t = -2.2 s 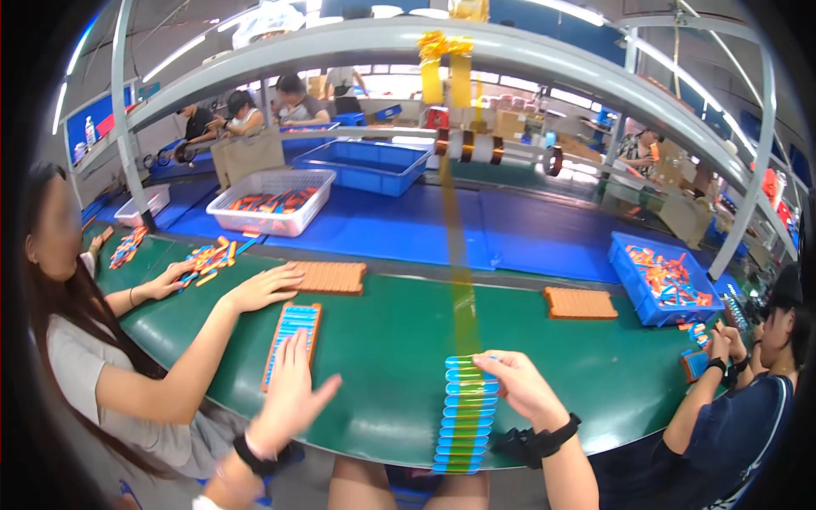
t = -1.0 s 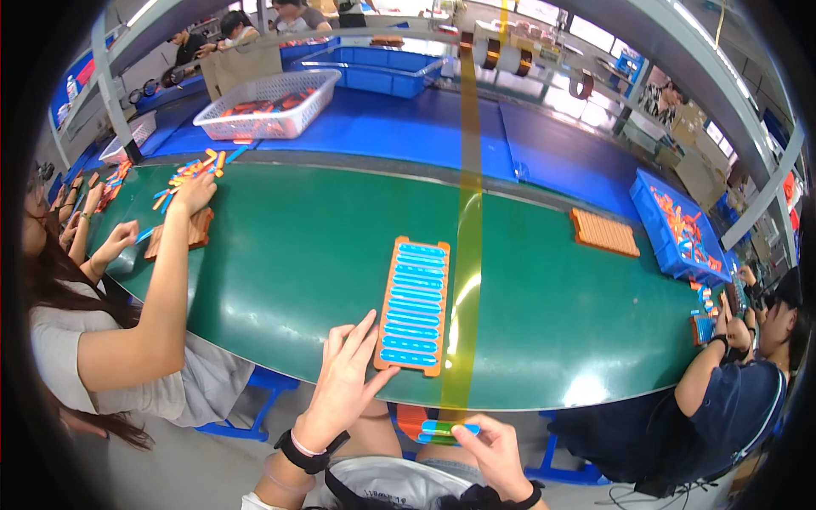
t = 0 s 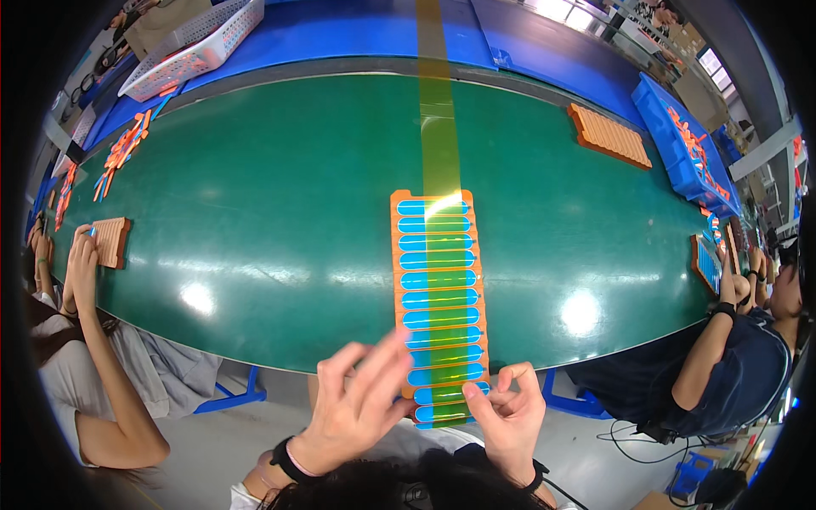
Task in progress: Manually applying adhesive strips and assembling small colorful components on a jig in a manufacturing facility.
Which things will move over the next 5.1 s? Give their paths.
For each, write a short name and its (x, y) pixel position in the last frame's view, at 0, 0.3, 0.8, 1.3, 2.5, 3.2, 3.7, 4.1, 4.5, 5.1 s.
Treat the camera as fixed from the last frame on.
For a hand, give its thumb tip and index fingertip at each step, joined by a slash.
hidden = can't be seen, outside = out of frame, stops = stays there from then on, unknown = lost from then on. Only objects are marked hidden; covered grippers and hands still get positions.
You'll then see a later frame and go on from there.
yellow tape strip with blue pieces: (446, 402) (446, 390) (444, 356) (441, 294) (527, 278) (452, 289) (367, 290) (330, 292) (337, 281) (444, 291)
orange grooved jig: (439, 293) (439, 293) (439, 293) (439, 293) (434, 294) (265, 96) stops
orange grooved jig: (705, 263) (705, 263) (705, 263) (705, 263) (705, 263) (705, 263) (554, 242) (502, 262) (407, 235) (376, 338)
left hand: (408, 398)/(407, 363) (404, 406)/(415, 407) (408, 416)/(418, 408) (442, 86)/(447, 102) (423, 259)/(473, 248) (321, 113)/(332, 98) (348, 207)/(375, 215) (306, 201)/(336, 210) (307, 177)/(332, 186) (454, 170)/(467, 172)
right hand: (466, 389)/(498, 384) (484, 384)/(512, 382) (451, 361)/(490, 347) (438, 346)/(479, 334) (588, 234)/(568, 178) (468, 279)/(476, 207) (552, 325)/(634, 276) (476, 357)/(572, 294) (404, 326)/(469, 237) (499, 164)/(476, 180)

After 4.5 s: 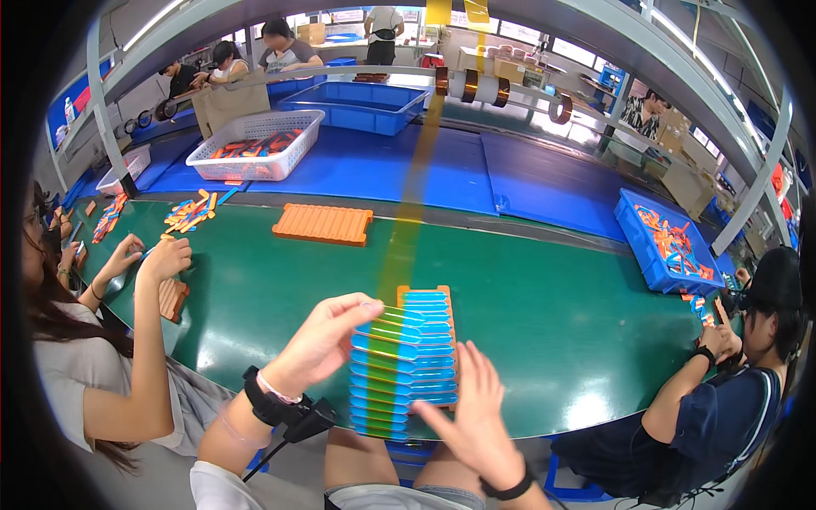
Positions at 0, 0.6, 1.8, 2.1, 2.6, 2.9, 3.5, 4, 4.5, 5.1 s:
yellow tape strip with blue pieces: (384, 367) (448, 372) (453, 468) (454, 466) (456, 456) (453, 442) (449, 408) (451, 384) (453, 379) (415, 347)
orange grooved jig: (427, 344) (409, 396) (433, 361) (444, 384) (446, 382) (446, 382) (446, 382) (446, 382) (446, 382) (461, 385)
left hand: (372, 304)/(385, 310) (456, 311)/(463, 311) (418, 435)/(401, 386) (420, 466)/(412, 417) (424, 464)/(446, 450) (418, 461)/(445, 448) (426, 370)/(442, 352) (456, 236)/(465, 249) (450, 253)/(458, 268) (406, 175)/(420, 163)
right hand: (422, 401)/(467, 346) (478, 308)/(468, 315) (461, 465)/(477, 446) (465, 458)/(488, 448) (467, 458)/(491, 448) (489, 445)/(510, 439) (450, 422)/(476, 411) (441, 390)/(464, 379) (470, 281)/(483, 275) (444, 374)/(443, 316)

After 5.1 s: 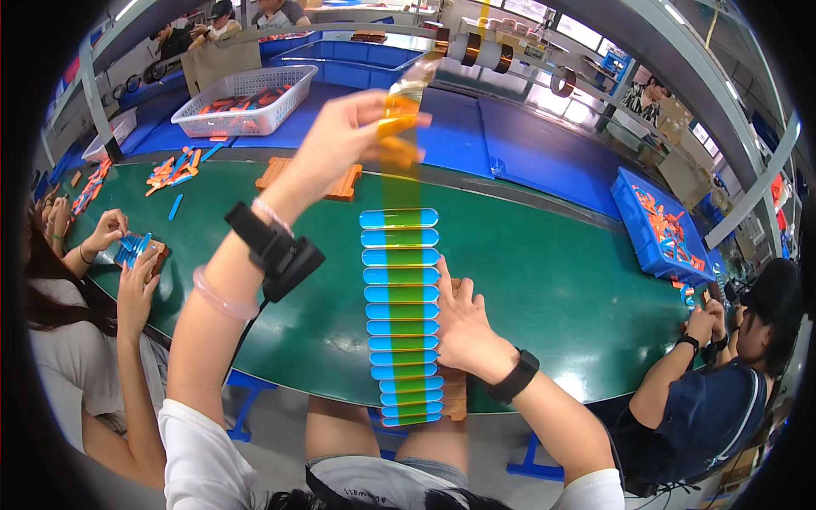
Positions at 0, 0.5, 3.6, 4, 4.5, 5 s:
yellow tape strip with blue pieces: (403, 306) (398, 345) (387, 339) (423, 353) (418, 343) (416, 326)
orange grooved jig: (449, 351) (554, 240) (570, 233) stops
left hand: (403, 117)/(418, 108) (393, 266)/(424, 288) (355, 384)/(375, 391) (358, 424)/(363, 424) (425, 300)/(405, 286) (421, 266)/(424, 276)
right hand: (430, 338)/(432, 276) (545, 259)/(514, 226) outside (481, 453)/(472, 440) (425, 295)/(447, 289) (429, 271)/(418, 280)

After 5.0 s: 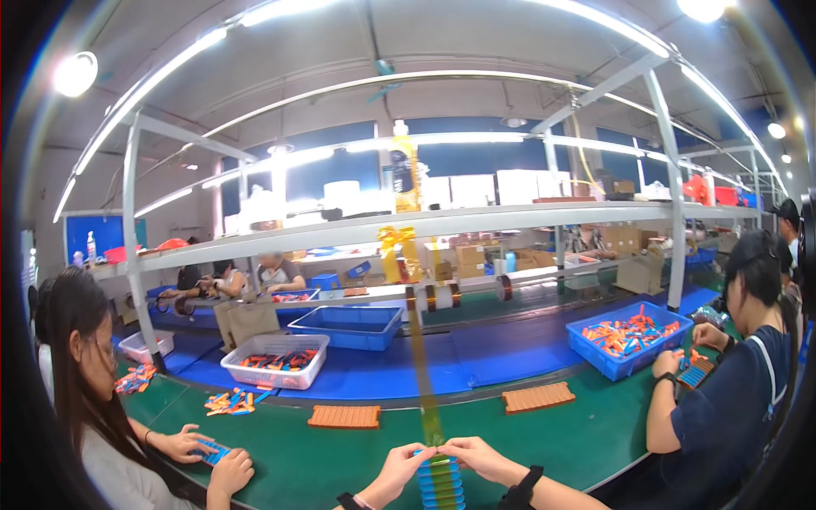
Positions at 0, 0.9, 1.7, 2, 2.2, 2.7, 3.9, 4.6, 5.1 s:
yellow tape strip with blue pieces: (440, 482) (459, 451) outside outside outside outside outside outside outside
orange grooved jig: (219, 455) (219, 455) (329, 479) (318, 479) (318, 480) (378, 491) (460, 489) stops
left hand: (433, 448)/(437, 454) outside outside/(324, 494) outside/(306, 497) (347, 509)/(299, 490) outside/(340, 494) outside/(437, 504) outside outside
right hand: (439, 450)/(435, 458) outside outside outside outside outside outside outside outside/(493, 498)

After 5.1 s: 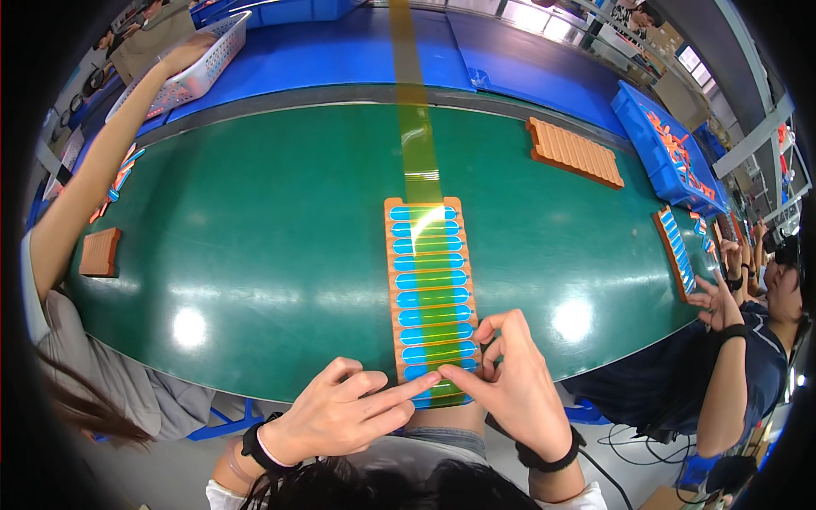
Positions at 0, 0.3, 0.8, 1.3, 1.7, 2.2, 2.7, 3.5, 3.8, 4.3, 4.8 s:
yellow tape strip with blue pieces: (441, 357) (440, 344) (441, 327) (439, 291) (444, 299) (448, 281) (469, 288) (446, 305) (424, 302) (391, 297) (432, 339)
orange grooved jig: (431, 293) (431, 293) (431, 293) (431, 293) (431, 293) (431, 293) (425, 296) (233, 130) stops
orange grooved jig: (675, 254) (675, 254) (675, 254) (675, 254) (675, 254) (675, 254) (675, 254) (587, 291) (556, 302) (454, 448) (454, 448)
left hand: (397, 411)/(392, 414) (391, 411)/(387, 411) (396, 414)/(400, 409) (423, 106)/(427, 123) (441, 132)/(437, 147) (430, 43)/(463, 70) (399, 286)/(442, 275) (407, 212)/(376, 187) (413, 219)/(411, 222) (376, 188)/(387, 204) (427, 325)/(425, 323)
right hand: (455, 368)/(487, 340) (470, 362)/(496, 341) (459, 349)/(478, 329) (448, 351)/(470, 332) (432, 204)/(451, 196) (461, 168)/(478, 153) (541, 223)/(506, 201) (579, 361)/(622, 292) (536, 367)/(592, 291) (440, 253)/(450, 218) (457, 321)/(449, 323)

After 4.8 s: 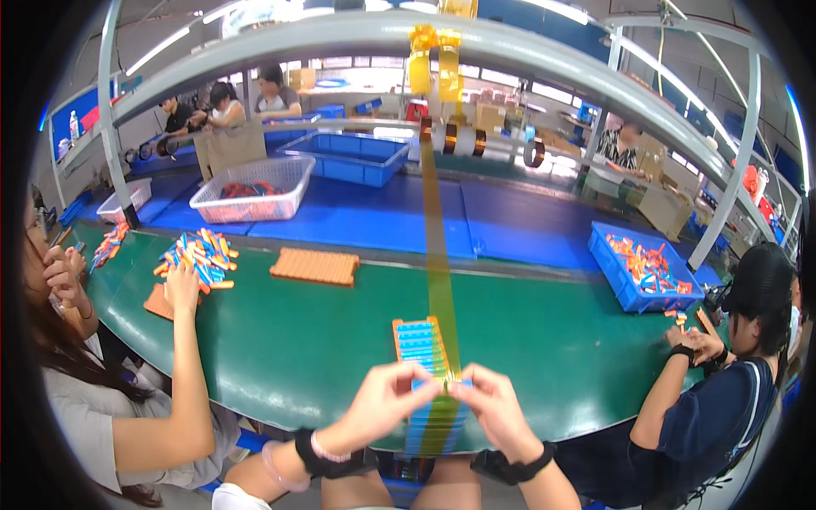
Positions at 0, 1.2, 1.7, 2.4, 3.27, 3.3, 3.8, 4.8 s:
yellow tape strip with blue pieces: (436, 414) (441, 494) (441, 482) (439, 436) (441, 416) (441, 414) (408, 368) (401, 400)
orange grooved jig: (421, 357) (431, 398) (433, 404) (433, 404) (433, 404) (433, 404) (444, 405) (553, 291)
left hand: (432, 392)/(431, 393) (409, 478)/(400, 438) (406, 469)/(432, 464) (409, 475)/(418, 473) (440, 315)/(442, 326) (440, 315)/(443, 325) (410, 242)/(421, 218) (403, 349)/(405, 355)
right hand: (449, 390)/(445, 394) (453, 472)/(473, 466) (453, 467)/(475, 465) (444, 431)/(459, 423) (429, 332)/(438, 326) (430, 327)/(438, 322) (429, 398)/(425, 350) (450, 325)/(446, 330)

